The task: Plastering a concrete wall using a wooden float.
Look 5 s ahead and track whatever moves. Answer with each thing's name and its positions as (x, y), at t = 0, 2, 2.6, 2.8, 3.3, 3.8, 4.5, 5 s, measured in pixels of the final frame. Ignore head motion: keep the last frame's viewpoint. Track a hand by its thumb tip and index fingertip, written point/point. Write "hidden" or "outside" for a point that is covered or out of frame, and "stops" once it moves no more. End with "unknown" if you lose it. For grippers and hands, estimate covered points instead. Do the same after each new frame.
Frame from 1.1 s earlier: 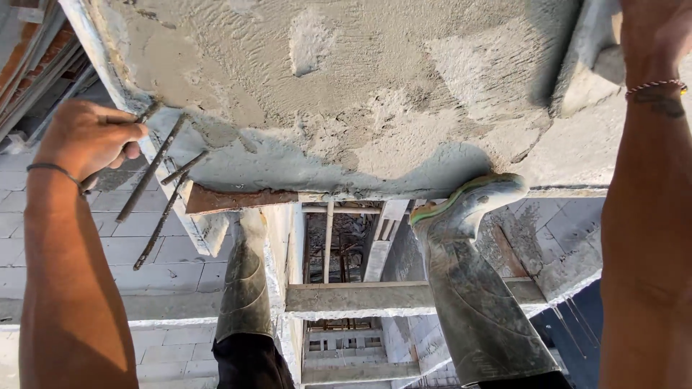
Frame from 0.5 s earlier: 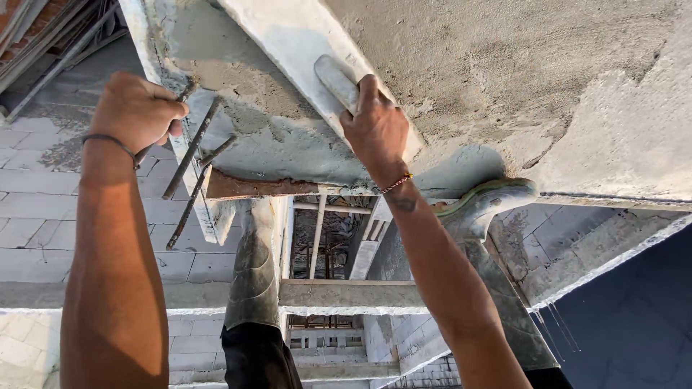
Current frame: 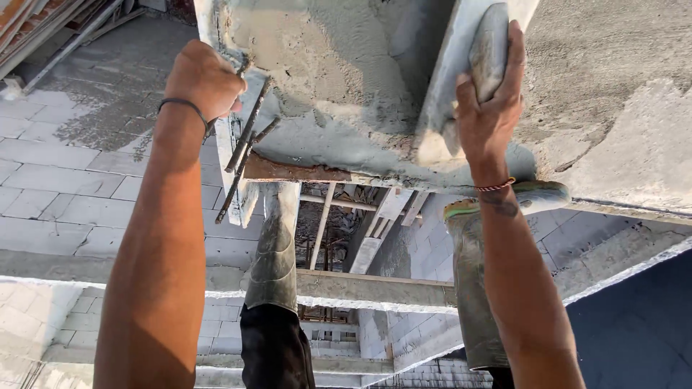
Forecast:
wooden plastering float: (481, 49) (501, 83) (549, 70) (370, 33) (484, 31) (492, 98) (424, 91) (469, 120)
left hand: (243, 87)/(237, 94) (334, 91)/(327, 98) (271, 126)/(259, 116) (275, 125)/(264, 118) (265, 121)/(245, 106) (259, 121)/(250, 114) (255, 117)/(247, 114) (259, 115)/(255, 117)
right hand: (471, 82)/(520, 35) (523, 128)/(535, 96) (552, 112)/(567, 65) (359, 54)/(392, 1) (481, 53)/(506, 5) (484, 105)/(542, 66) (419, 94)/(432, 76) (466, 164)/(461, 136)

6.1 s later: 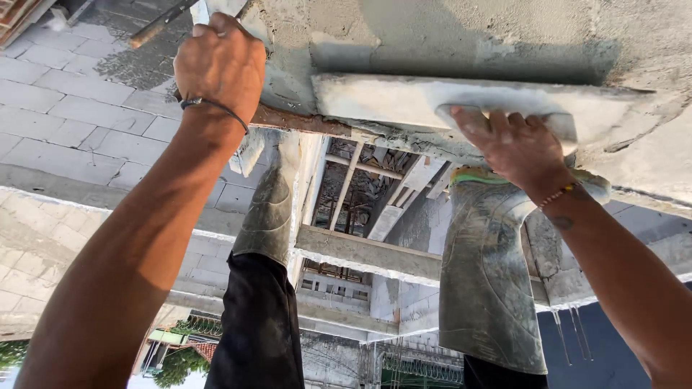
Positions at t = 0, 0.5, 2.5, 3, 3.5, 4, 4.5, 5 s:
wooden plastering float: (481, 108) outside hidden hidden hidden outside hidden outside
left hand: (239, 49)/(224, 44) (235, 31)/(214, 23) (226, 46)/(206, 33) (236, 59)/(220, 23) (213, 48)/(200, 17) (362, 38)/(349, 27) outside outside
right hand: (481, 139)/(468, 107) outside unknown

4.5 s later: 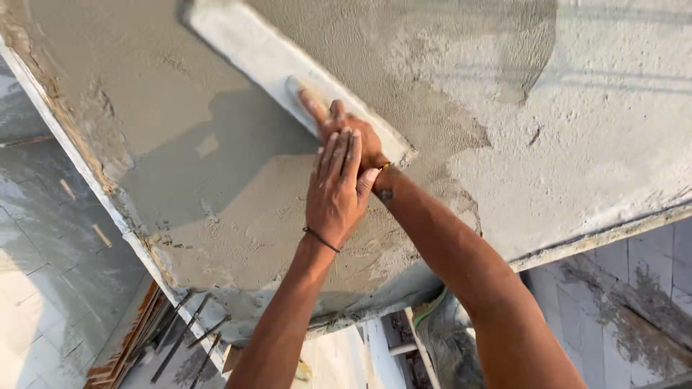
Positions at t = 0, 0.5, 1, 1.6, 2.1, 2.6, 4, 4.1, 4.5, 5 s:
wooden plastering float: (301, 84) (637, 136) (640, 212) (550, 138) (689, 155) outside (396, 259) stops
left hand: (373, 167)/(356, 127) (471, 191)/(466, 147) (190, 339)/(184, 317) (166, 334)/(159, 333) (167, 318)/(150, 331) (151, 321)/(141, 341) (195, 307)/(191, 313) (195, 305)/(190, 312) (192, 315)/(182, 322) (211, 329)/(181, 332)
right hand: (328, 122)/(306, 88) (647, 141)/(689, 116) (642, 220)/(673, 218) (539, 137)/(568, 126) outside outside (410, 279)/(422, 286) (412, 286)/(433, 293) (405, 286)/(432, 292) (400, 282)/(429, 292)

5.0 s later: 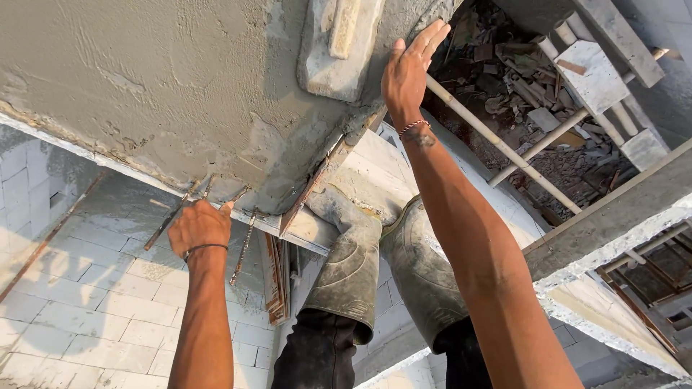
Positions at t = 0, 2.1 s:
right hand: (398, 37)/(443, 21) (479, 209)/(490, 212)

